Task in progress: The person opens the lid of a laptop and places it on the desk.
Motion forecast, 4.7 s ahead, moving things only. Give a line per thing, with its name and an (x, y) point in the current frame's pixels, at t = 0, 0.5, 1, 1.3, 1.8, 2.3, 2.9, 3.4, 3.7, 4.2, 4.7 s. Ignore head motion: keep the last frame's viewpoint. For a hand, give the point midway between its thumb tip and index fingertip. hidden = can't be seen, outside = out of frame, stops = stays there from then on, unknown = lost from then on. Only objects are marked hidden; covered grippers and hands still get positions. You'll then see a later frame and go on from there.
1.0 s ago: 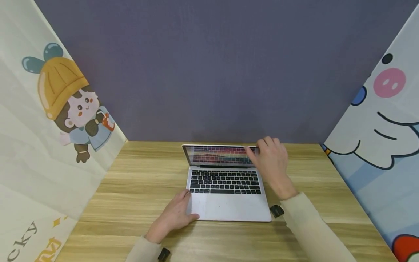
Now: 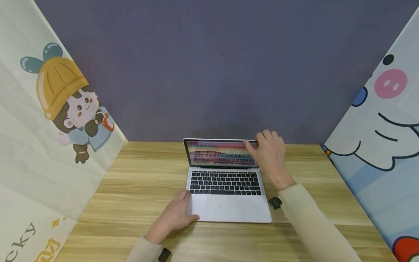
right hand: (254, 142) (253, 139) (252, 137) (252, 135) (252, 133) (251, 131) (250, 128) (250, 127) (249, 126) stops

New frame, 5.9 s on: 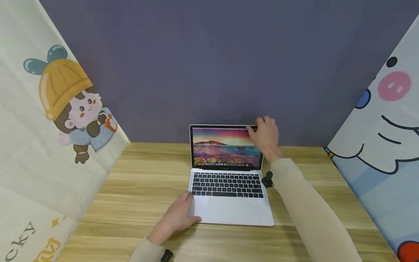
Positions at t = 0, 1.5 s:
right hand: (254, 126) (263, 160)

